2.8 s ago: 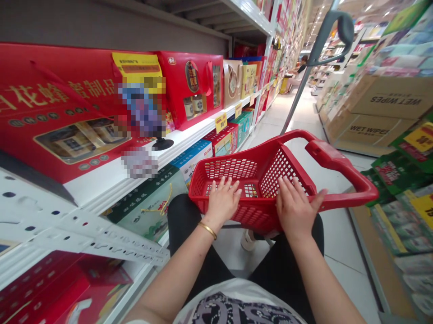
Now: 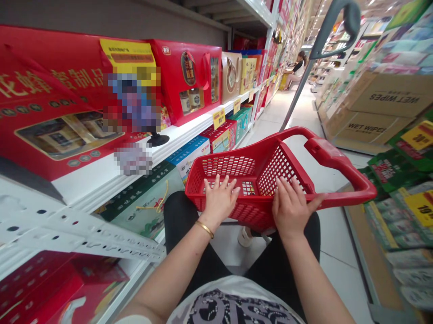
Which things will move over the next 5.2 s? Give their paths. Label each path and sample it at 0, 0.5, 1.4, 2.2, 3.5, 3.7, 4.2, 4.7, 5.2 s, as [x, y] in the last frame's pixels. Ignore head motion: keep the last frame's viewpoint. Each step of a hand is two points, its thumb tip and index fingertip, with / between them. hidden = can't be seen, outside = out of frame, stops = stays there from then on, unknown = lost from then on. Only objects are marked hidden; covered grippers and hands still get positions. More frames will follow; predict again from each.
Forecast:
left hand: [239, 189]/[237, 180] [238, 190]/[236, 181] [237, 190]/[235, 181] [276, 187]/[271, 175] [296, 187]/[298, 172] [297, 187]/[300, 172] unknown
right hand: [278, 194]/[278, 181] [271, 194]/[269, 180] [312, 196]/[312, 182] [309, 196]/[312, 184] [306, 190]/[304, 178] [331, 188]/[331, 176] [328, 190]/[327, 178] [326, 189]/[325, 180] [319, 189]/[318, 178]

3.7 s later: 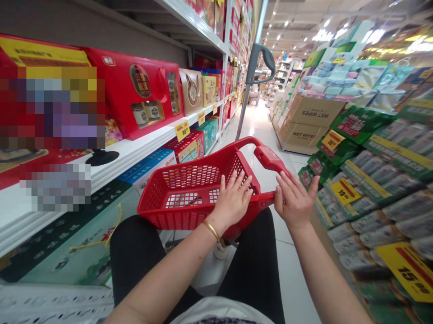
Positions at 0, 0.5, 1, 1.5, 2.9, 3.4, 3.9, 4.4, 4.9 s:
small red shopping cart: [215, 186] [216, 186] [216, 185] [216, 185] [216, 185] [215, 185] [215, 186] [219, 182] [220, 177]
right hand: [275, 188]/[273, 178] [273, 190]/[271, 180] [272, 189]/[270, 182] [267, 190]/[264, 181] [286, 189]/[282, 178] [281, 191]/[277, 180] [280, 191]/[272, 185] [262, 200]/[258, 194] [258, 196]/[250, 188]

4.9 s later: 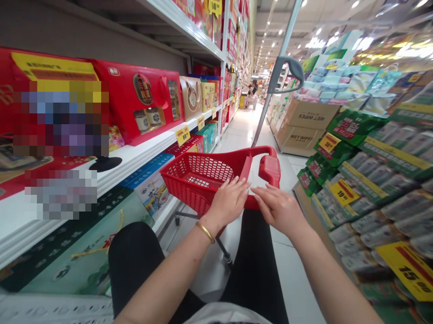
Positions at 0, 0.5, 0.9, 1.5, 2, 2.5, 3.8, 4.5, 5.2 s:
small red shopping cart: [222, 180] [223, 181] [221, 179] [222, 182] [218, 182] [210, 184] stops
left hand: [247, 190]/[252, 183] [226, 196]/[237, 191] [214, 201]/[215, 179] [212, 210]/[217, 189] [193, 214]/[205, 196] [210, 199]/[199, 176] [204, 204]/[200, 189] [210, 203]/[205, 187] [200, 202]/[200, 190]
right hand: [259, 198]/[251, 190] [247, 208]/[233, 196] [218, 205]/[210, 185] [223, 204]/[214, 190] [224, 196]/[217, 185] [221, 195]/[217, 182] [216, 191]/[210, 181] [228, 192]/[224, 183] [207, 201]/[202, 194]

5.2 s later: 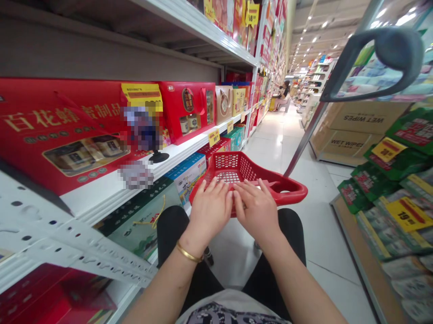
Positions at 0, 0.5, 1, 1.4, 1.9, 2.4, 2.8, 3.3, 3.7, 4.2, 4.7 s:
left hand: [230, 194]/[230, 185] [229, 191]/[231, 184] [233, 190]/[234, 184] [229, 192]/[232, 184] [227, 192]/[228, 183] [228, 191]/[230, 184] [227, 190]/[230, 183] [226, 190]/[230, 181] [231, 192]/[232, 182] [227, 192]/[230, 183] [223, 189]/[227, 182]
right hand: [237, 193]/[232, 188] [251, 186]/[247, 181] [257, 181]/[252, 178] [250, 187]/[245, 180] [252, 189]/[246, 181] [241, 198]/[233, 187] [241, 200]/[236, 190] [231, 203]/[227, 195] [252, 198]/[250, 188] [273, 193]/[272, 182] [276, 191]/[278, 178]

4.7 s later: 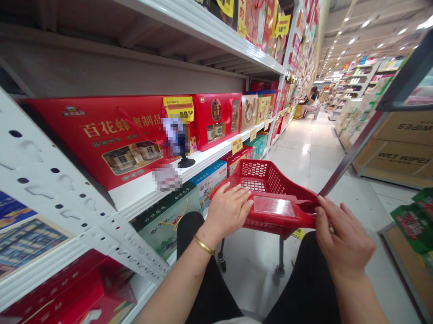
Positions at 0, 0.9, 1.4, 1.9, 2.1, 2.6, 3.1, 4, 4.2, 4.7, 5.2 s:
small red shopping cart: [267, 195] [261, 198] [266, 200] [267, 199] [266, 199] [262, 194] [259, 201] [259, 205] [260, 208] [262, 204] [264, 200]
left hand: [251, 201]/[254, 194] [229, 187]/[238, 184] [259, 198]/[259, 187] [258, 202]/[261, 191] [259, 204]/[263, 193] [242, 193]/[249, 182] [246, 207]/[251, 198] [228, 210]/[233, 199] [220, 204]/[225, 197] [226, 205]/[227, 193] [229, 203]/[229, 190]
right hand: [315, 212]/[318, 197] [293, 217]/[290, 205] [288, 238]/[278, 227] [274, 231]/[265, 217] [290, 240]/[284, 230] [249, 232]/[242, 218] [291, 235]/[296, 222] [271, 214]/[265, 201] [259, 226]/[256, 208] [257, 216]/[251, 202] [251, 218]/[251, 202]

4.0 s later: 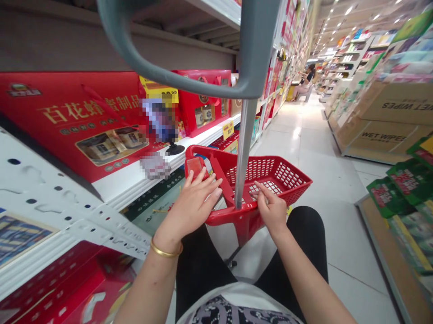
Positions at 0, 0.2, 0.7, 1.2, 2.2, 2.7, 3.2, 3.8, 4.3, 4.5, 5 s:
small red shopping cart: [249, 186] [250, 189] [252, 185] [254, 181] [256, 181] [260, 184] [256, 191] [252, 190] stops
left hand: [218, 193]/[223, 182] [210, 188]/[215, 181] [216, 189]/[217, 177] [220, 186]/[220, 174] [228, 196]/[229, 178] [241, 190]/[215, 169] [226, 192]/[225, 175] [235, 192]/[230, 182] stops
right hand: [261, 194]/[255, 182] [250, 206]/[246, 190] [247, 197]/[241, 184] [242, 199]/[241, 184] [240, 197]/[238, 184] [232, 198]/[228, 187] [235, 199]/[233, 190] [249, 200]/[249, 190] [239, 205]/[241, 189] [234, 202]/[234, 188] [234, 202]/[231, 189]

